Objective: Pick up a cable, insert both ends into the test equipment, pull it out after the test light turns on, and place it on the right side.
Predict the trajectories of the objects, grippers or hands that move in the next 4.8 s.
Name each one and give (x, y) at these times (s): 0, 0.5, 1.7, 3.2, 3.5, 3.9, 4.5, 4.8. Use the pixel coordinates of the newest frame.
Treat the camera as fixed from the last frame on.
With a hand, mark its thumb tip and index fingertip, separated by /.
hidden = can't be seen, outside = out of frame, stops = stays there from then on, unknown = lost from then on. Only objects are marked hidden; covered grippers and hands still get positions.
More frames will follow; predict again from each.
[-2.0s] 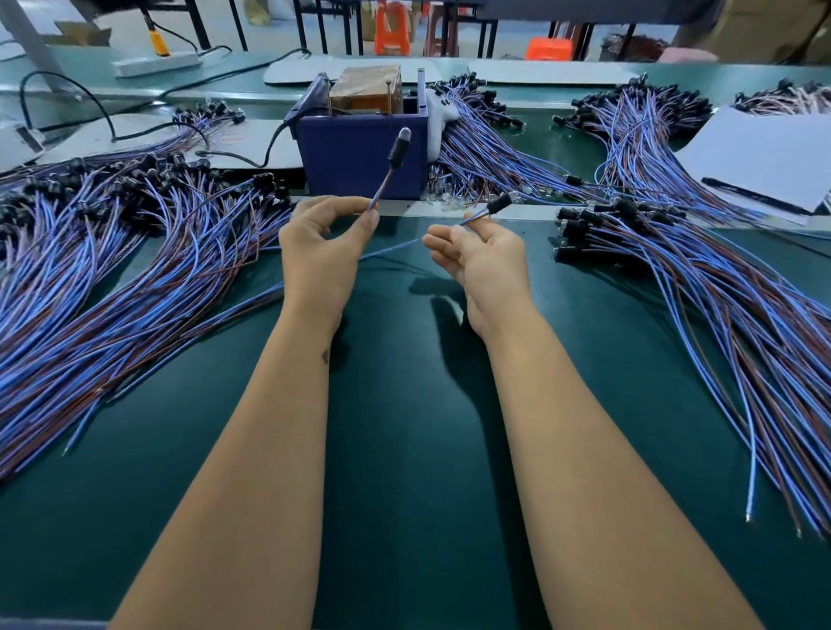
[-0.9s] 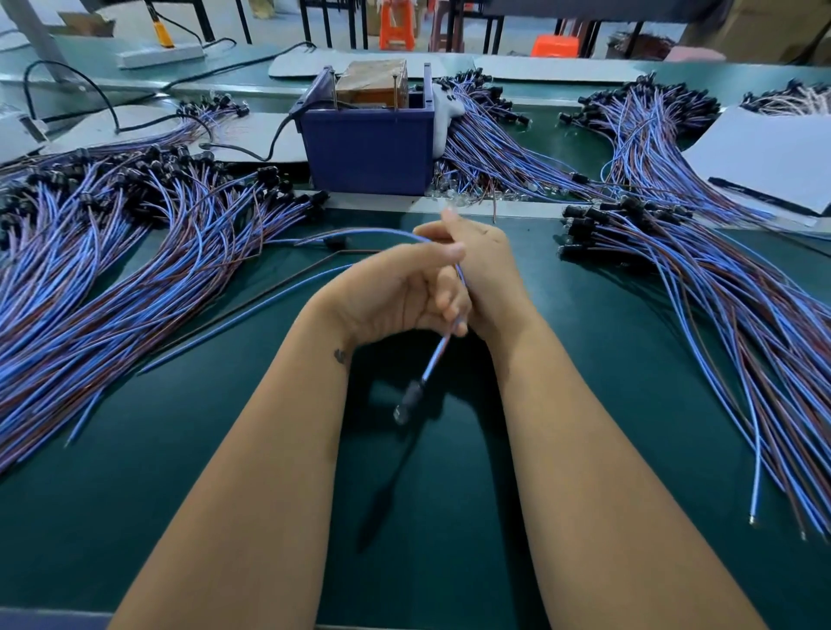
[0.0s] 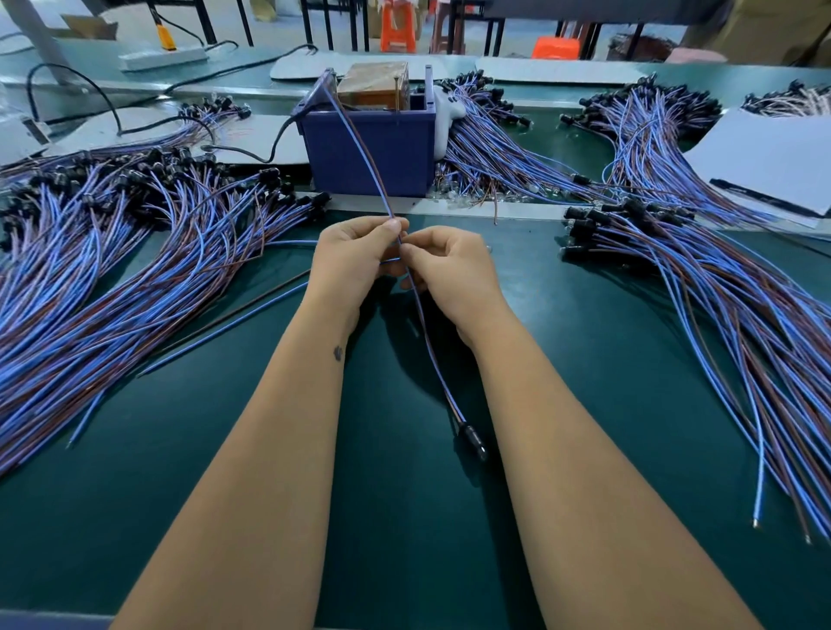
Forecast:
blue and brown cable with bulb: (405, 260) (391, 266) (383, 264) (383, 265) (403, 255) (386, 240) (447, 261) (534, 288)
left hand: (395, 227)/(409, 230) (361, 222)/(376, 225) (337, 215)/(351, 233) (348, 206)/(366, 211) (395, 214)/(416, 214) (319, 182)/(338, 188) (455, 250)/(452, 284) (513, 316)/(524, 315)
right hand: (403, 251)/(395, 249) (440, 233)/(435, 235) (444, 215)/(440, 218) (439, 218)/(435, 219) (402, 231)/(399, 231) (387, 266)/(391, 273) (491, 203)/(480, 202) (561, 233)/(541, 213)

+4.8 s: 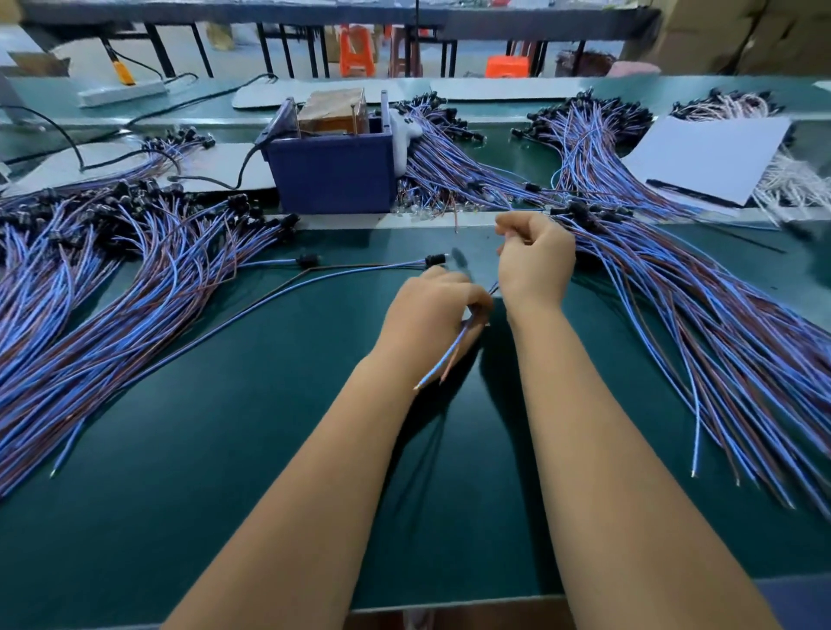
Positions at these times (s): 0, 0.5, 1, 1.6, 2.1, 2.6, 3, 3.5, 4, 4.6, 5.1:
blue and brown cable with bulb: (493, 288) (686, 274) hidden hidden hidden hidden hidden hidden hidden hidden hidden
blue and brown cable with bulb: (273, 294) (273, 294) (273, 294) (331, 215) (305, 270) (400, 268) (379, 275) (371, 271) (367, 262) (357, 264) (356, 266)
left hand: (476, 315)/(487, 313) (615, 341)/(635, 332) (329, 266)/(351, 267) (334, 245)/(352, 250) (311, 229)/(325, 232) (410, 268)/(414, 293) (345, 244)/(364, 249) (319, 237)/(338, 228) (331, 232)/(352, 229) (307, 242)/(331, 237) (301, 249)/(319, 243)
right hand: (514, 236)/(494, 220) (660, 251)/(630, 224) (409, 263)/(402, 235) (392, 263)/(389, 263) (375, 250)/(367, 273) (397, 243)/(389, 257) (431, 221)/(415, 223) (429, 231)/(411, 221) (405, 226)/(390, 223) (401, 232)/(386, 229) (401, 232)/(388, 226)

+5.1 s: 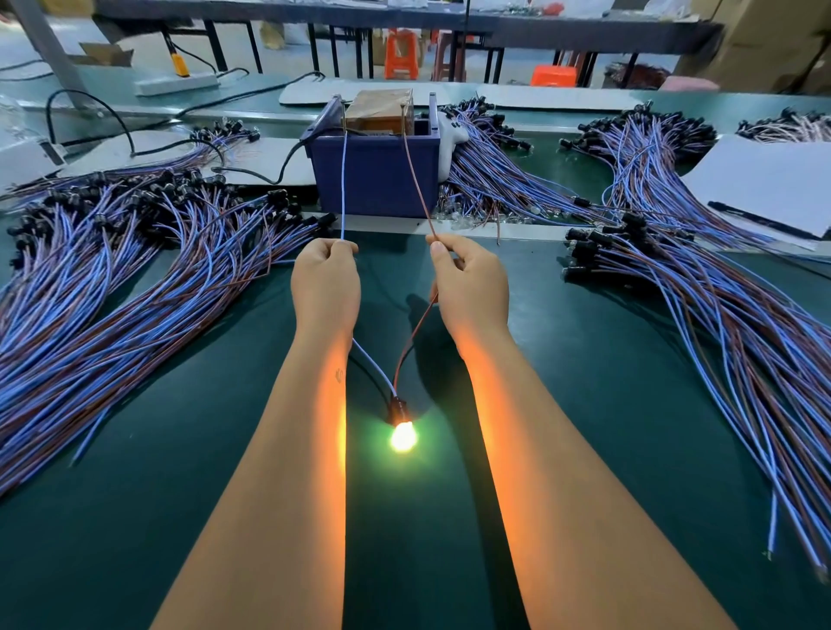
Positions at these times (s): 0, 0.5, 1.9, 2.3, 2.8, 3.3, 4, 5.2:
blue and brown cable with bulb: (392, 273) (400, 271) (592, 331) (702, 313) hidden hidden hidden hidden
blue and brown cable with bulb: (279, 261) (279, 261) (279, 261) (279, 261) (279, 261) (326, 245) (475, 281) (409, 279)
left hand: (337, 251)/(356, 246) (390, 240)/(412, 242) (566, 363)/(599, 355) (587, 365)/(617, 367) (333, 279)/(325, 245) (353, 246)/(377, 221) (458, 271)/(470, 292) (360, 251)/(386, 251)
right hand: (442, 240)/(428, 233) (408, 250)/(403, 268) (606, 260)/(572, 236) (638, 231)/(609, 213) (395, 282)/(372, 276) (432, 265)/(410, 261) (463, 248)/(457, 238) (459, 256)/(449, 251)

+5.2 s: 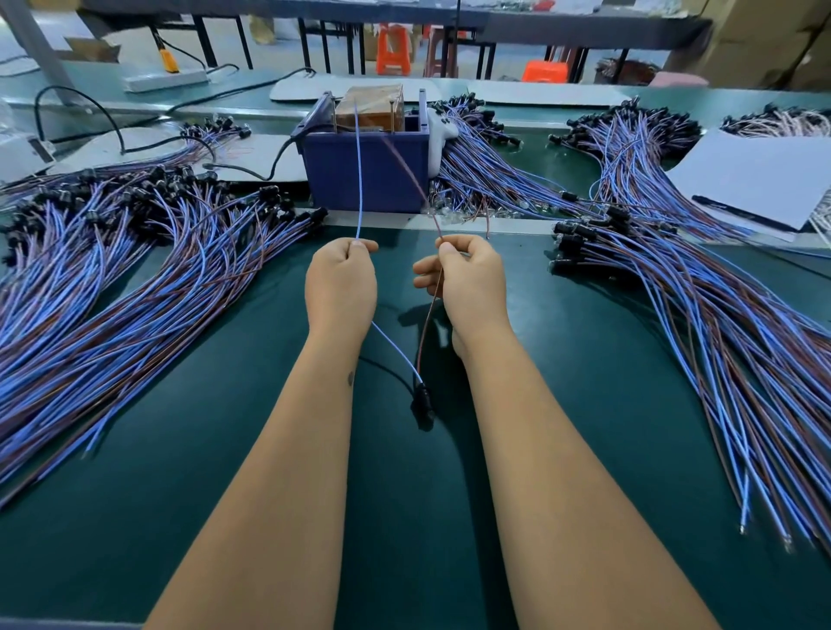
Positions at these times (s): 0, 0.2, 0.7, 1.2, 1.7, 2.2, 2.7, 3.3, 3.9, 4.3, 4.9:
blue and brown cable with bulb: (400, 273) (403, 273) (393, 272) (389, 272) (386, 274) (385, 275) (386, 275) (385, 275) (387, 265) (400, 230) (541, 291)
left hand: (351, 245)/(378, 246) (350, 254)/(375, 248) (340, 259)/(368, 245) (332, 263)/(349, 240) (329, 260)/(344, 237) (330, 264)/(344, 238) (329, 264)/(346, 239) (334, 260)/(352, 241) (363, 228)/(365, 238) (367, 225)/(383, 237) (520, 314)/(530, 307)
right hand: (449, 250)/(438, 245) (457, 247)/(447, 241) (444, 248)/(433, 247) (434, 256)/(425, 256) (426, 259)/(419, 261) (427, 257)/(418, 258) (429, 255)/(419, 256) (429, 256)/(419, 255) (376, 267)/(378, 292) (453, 225)/(443, 220) (574, 265)/(579, 232)

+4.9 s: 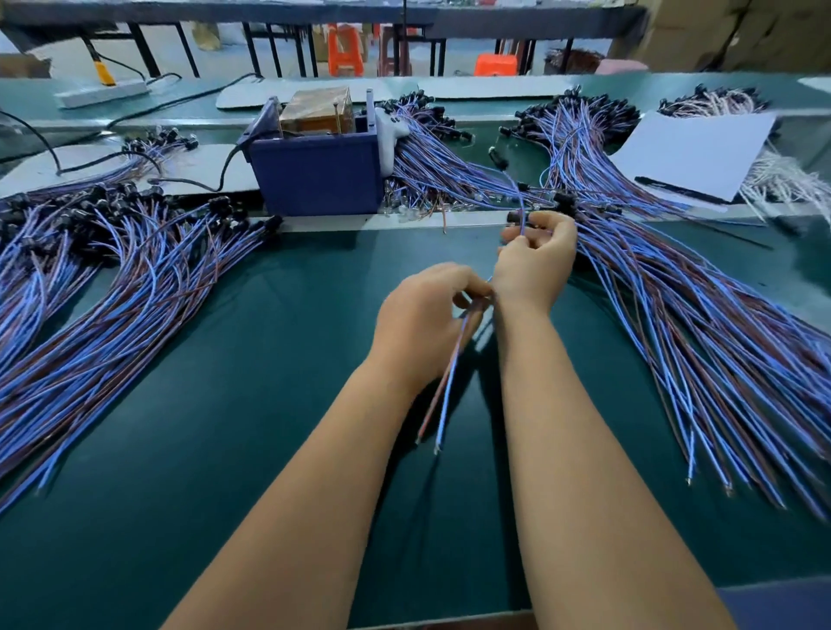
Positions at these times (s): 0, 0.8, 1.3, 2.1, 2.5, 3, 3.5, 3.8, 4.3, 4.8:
blue and brown cable with bulb: hidden hidden hidden hidden (226, 266) (313, 248) (315, 222) (267, 234) (332, 276) (365, 273)
left hand: (478, 303)/(487, 295) (502, 301)/(501, 319) (282, 270)/(257, 247) (242, 249)/(255, 251) (299, 249)/(320, 244) (344, 285)/(377, 278) (312, 246)/(350, 259) (268, 243)/(307, 228) (344, 248)/(347, 255) (358, 260)/(381, 267)
right hand: (526, 252)/(527, 220) (504, 219)/(488, 202) (377, 268)/(359, 259) (370, 270)/(352, 269) (368, 271)/(351, 267) (407, 243)/(447, 228) (409, 227)/(419, 216) (348, 295)/(337, 289) (372, 242)/(359, 249) (383, 246)/(374, 250)

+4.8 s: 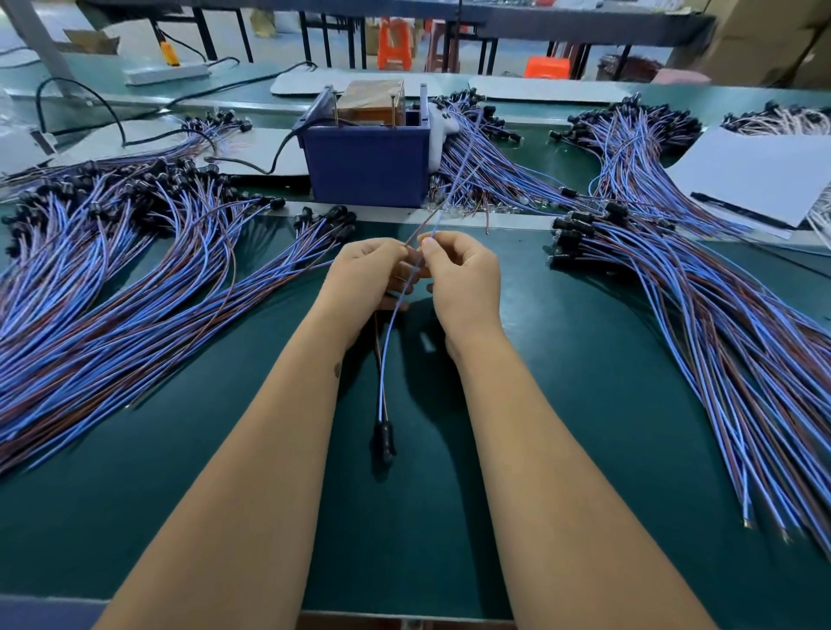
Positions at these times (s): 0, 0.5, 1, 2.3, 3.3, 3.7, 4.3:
blue and brown cable with bulb: (406, 266) (388, 263) (388, 265) (385, 262) (386, 262) stops
left hand: (401, 253)/(424, 261) (337, 228)/(360, 224) (330, 247)/(352, 228) (327, 237)/(341, 223) (331, 238)/(347, 223) (332, 238)/(348, 225) (387, 244)/(407, 246)
right hand: (428, 241)/(418, 244) (436, 244)/(422, 217) (445, 251)/(441, 215) (437, 248)/(435, 215) (439, 244)/(438, 213) (440, 245)/(437, 208) (390, 253)/(387, 259)

